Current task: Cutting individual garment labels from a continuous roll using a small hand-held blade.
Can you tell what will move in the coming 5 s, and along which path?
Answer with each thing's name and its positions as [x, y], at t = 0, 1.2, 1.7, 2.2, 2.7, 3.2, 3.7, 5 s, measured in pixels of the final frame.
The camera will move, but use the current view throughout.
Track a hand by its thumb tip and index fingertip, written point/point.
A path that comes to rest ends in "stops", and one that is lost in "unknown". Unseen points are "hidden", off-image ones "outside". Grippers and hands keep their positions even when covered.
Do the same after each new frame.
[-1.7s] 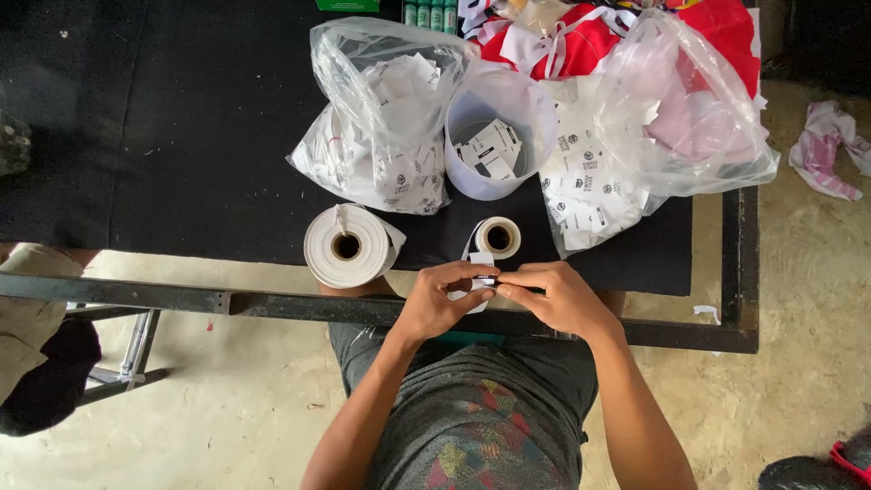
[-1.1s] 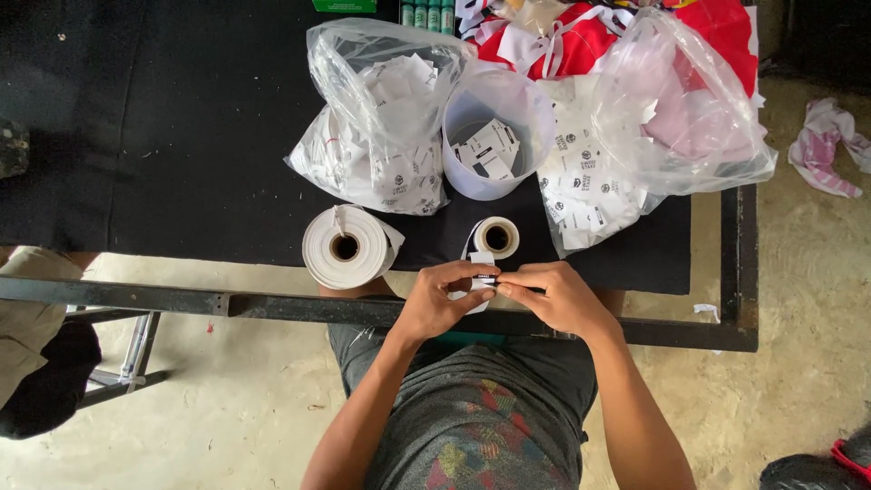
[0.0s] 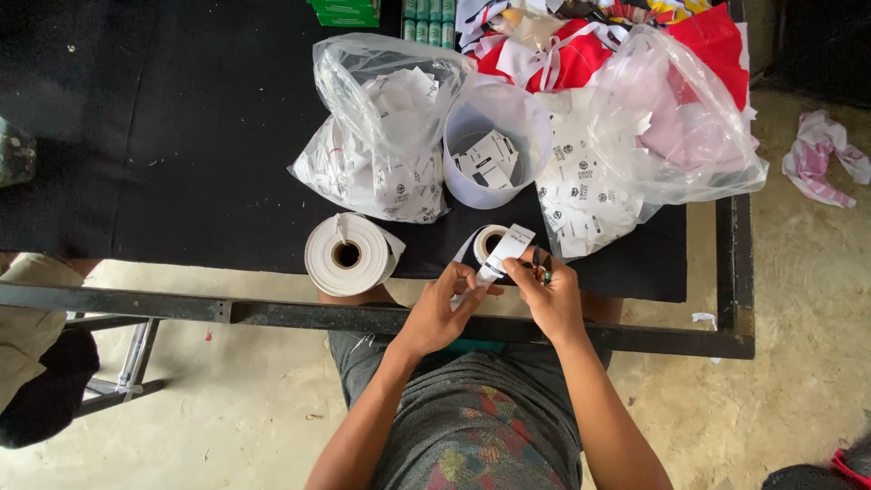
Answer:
small black hand-held blade: [538, 269] [523, 283] [523, 284] [523, 284] [520, 284] stops
white printed label piece: [506, 250] [487, 265] [488, 264] [488, 264] [485, 270] stops
left hand: [487, 292]/[480, 292] [496, 285]/[503, 255] [493, 282]/[502, 251] [494, 282]/[506, 252] [490, 287]/[500, 262] [487, 289]/[497, 262] [489, 288]/[499, 263] [482, 287]/[492, 267]
right hand: [508, 266]/[507, 265] [508, 284]/[494, 272] [505, 284]/[487, 273] [507, 284]/[488, 274] [507, 289]/[492, 272] [502, 287]/[484, 270] stops

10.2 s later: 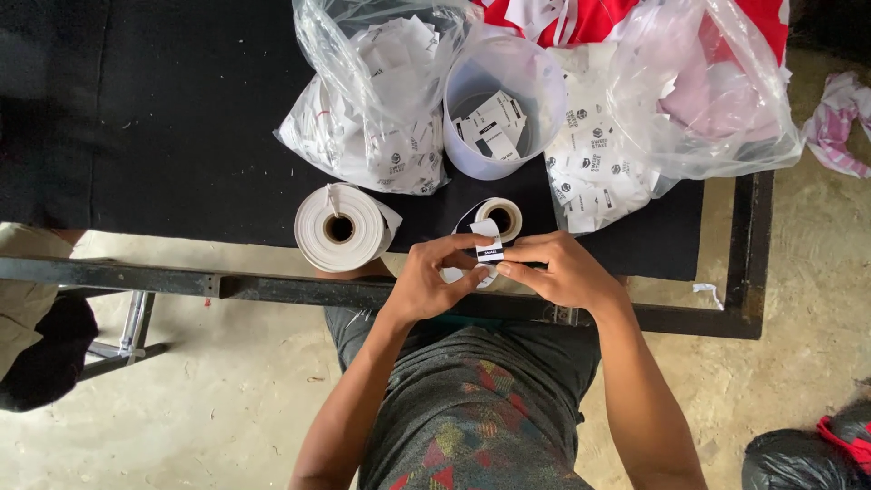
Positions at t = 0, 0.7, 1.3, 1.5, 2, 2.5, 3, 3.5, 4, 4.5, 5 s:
small black hand-held blade: [525, 263] [524, 267] [538, 267] [535, 268] [542, 261] [542, 261] [542, 261] [544, 260] [541, 261] [535, 263] [531, 267]
white printed label piece: [487, 245] [468, 232] [465, 237] [468, 228] [493, 192] [515, 130] [506, 136] hidden hidden hidden hidden
left hand: [486, 275]/[494, 239] [470, 242]/[476, 241] [460, 227]/[462, 210] [460, 219]/[470, 218] [476, 195]/[511, 163] [513, 110]/[531, 106] [487, 128]/[494, 126] [498, 122]/[529, 114] [474, 270]/[488, 261] [465, 258]/[481, 241] [474, 257]/[479, 251]
right hand: [504, 265]/[482, 254] [502, 269]/[497, 250] [519, 265]/[517, 246] [515, 269]/[512, 251] [526, 259]/[521, 241] [526, 260]/[523, 242] [523, 258]/[524, 241] [527, 256]/[524, 237] [521, 261]/[518, 246] [517, 265]/[512, 254] [502, 269]/[501, 248]

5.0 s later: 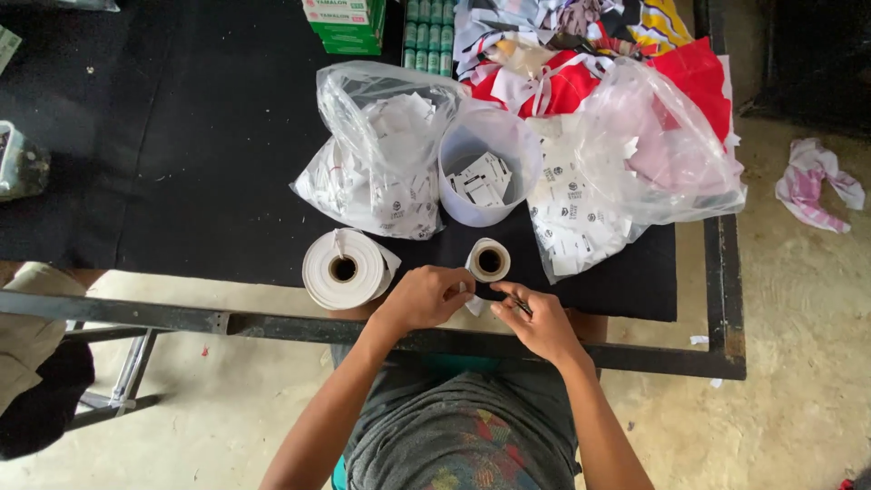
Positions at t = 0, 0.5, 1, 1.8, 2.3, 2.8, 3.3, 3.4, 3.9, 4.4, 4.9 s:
small black hand-held blade: [520, 305] [518, 305] [538, 283] [497, 296] [517, 272] [516, 260] [525, 265] [522, 258] [518, 245] [514, 255] [530, 250]
left hand: [467, 295]/[472, 290] [464, 287]/[470, 282] [450, 270]/[454, 268] [472, 307]/[465, 303] [476, 294]/[472, 288] [473, 283]/[482, 270] [473, 292]/[486, 278] [474, 294]/[485, 278] [475, 289]/[487, 281] [476, 293]/[483, 285] [472, 296]/[485, 286]
right hand: [494, 306]/[492, 288] [491, 310]/[494, 304] [507, 283]/[516, 278] [480, 291]/[475, 288] [484, 268]/[486, 242] [486, 247]/[486, 231] [491, 266]/[487, 260] [486, 258]/[486, 252] [487, 239]/[488, 238] [482, 248]/[482, 247] [500, 241]/[498, 240]

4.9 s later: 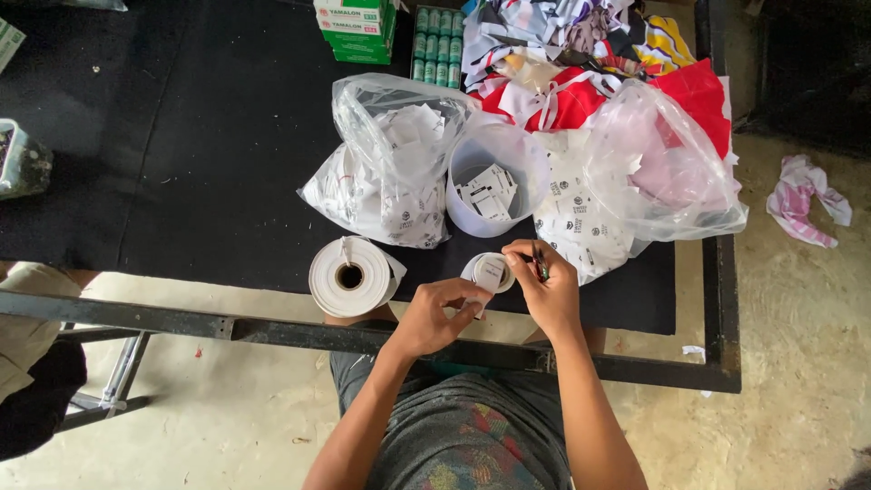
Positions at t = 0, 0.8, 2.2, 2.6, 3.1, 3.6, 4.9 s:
small black hand-held blade: [539, 264] [515, 292] [517, 278] [515, 285] [501, 302] [511, 287] [517, 308]
left hand: [481, 308]/[494, 299] [478, 296]/[491, 258] [481, 299]/[483, 280] [480, 294]/[486, 286] [454, 272]/[468, 268] [453, 290]/[468, 291] [489, 306]/[500, 290]
right hand: [510, 254]/[507, 253] [491, 287]/[487, 289] [495, 266]/[493, 275] [493, 273]/[486, 280] [488, 302]/[492, 285] [512, 297]/[511, 261] [500, 308]/[496, 288]

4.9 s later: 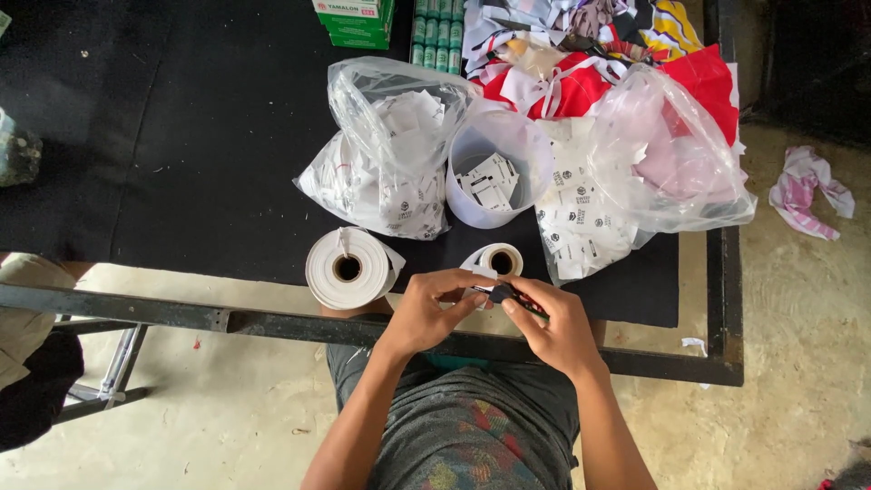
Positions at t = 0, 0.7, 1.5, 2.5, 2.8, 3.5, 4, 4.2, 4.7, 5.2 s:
left hand: [490, 297]/[501, 281] [486, 299]/[494, 265] [483, 302]/[489, 267] [485, 288]/[490, 278] [469, 279]/[481, 265] [476, 282]/[486, 265] [485, 294]/[493, 268] [486, 297]/[497, 272] stops

